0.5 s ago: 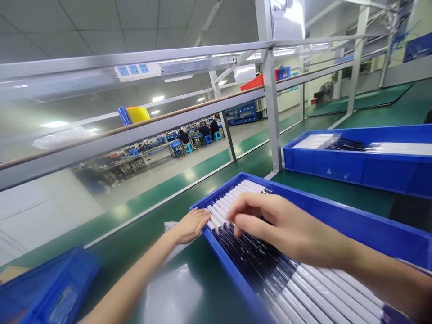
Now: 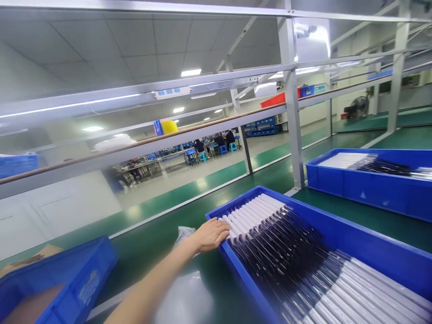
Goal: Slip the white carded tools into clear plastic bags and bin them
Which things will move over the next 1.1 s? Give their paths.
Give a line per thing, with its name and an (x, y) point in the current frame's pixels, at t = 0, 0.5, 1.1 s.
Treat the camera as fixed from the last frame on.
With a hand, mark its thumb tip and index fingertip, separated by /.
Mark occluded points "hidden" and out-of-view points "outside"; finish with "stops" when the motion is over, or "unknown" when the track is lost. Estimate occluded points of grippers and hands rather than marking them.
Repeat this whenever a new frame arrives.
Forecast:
left hand: (228, 232)/(233, 231) (234, 229)/(236, 227) (247, 224)/(245, 226)

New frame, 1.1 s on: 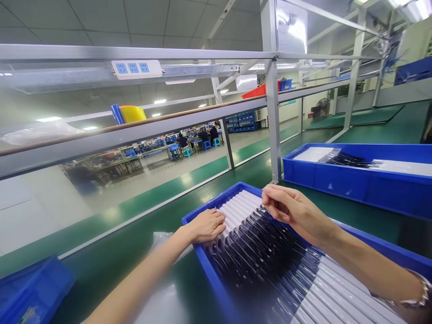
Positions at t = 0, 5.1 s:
left hand: (228, 227)/(225, 227) outside

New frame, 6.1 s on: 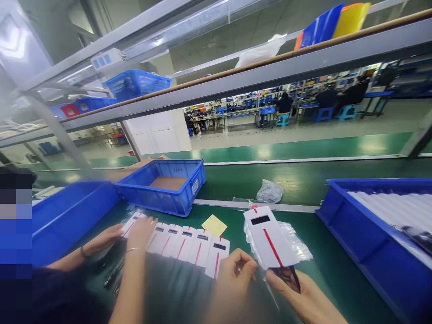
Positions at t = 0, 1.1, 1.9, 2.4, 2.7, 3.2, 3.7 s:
white carded tool with red stripe: (271, 240) (288, 253) (286, 252) (284, 259) (280, 260) (286, 263) (298, 266)
clear plastic bag: (268, 293) hidden hidden (286, 317) (285, 305) (290, 315) (292, 323)
left hand: (262, 265)/(257, 267) (270, 280)/(273, 293) (270, 286)/(272, 305) (276, 292)/(276, 315) (270, 286)/(271, 306) (278, 290)/(279, 307) (278, 288)/(280, 301)
right hand: (267, 268)/(267, 287) (289, 287)/(293, 307) (302, 303)/(293, 304) (287, 295)/(296, 318) (289, 297)/(286, 306) (289, 309)/outside (296, 308)/(299, 319)

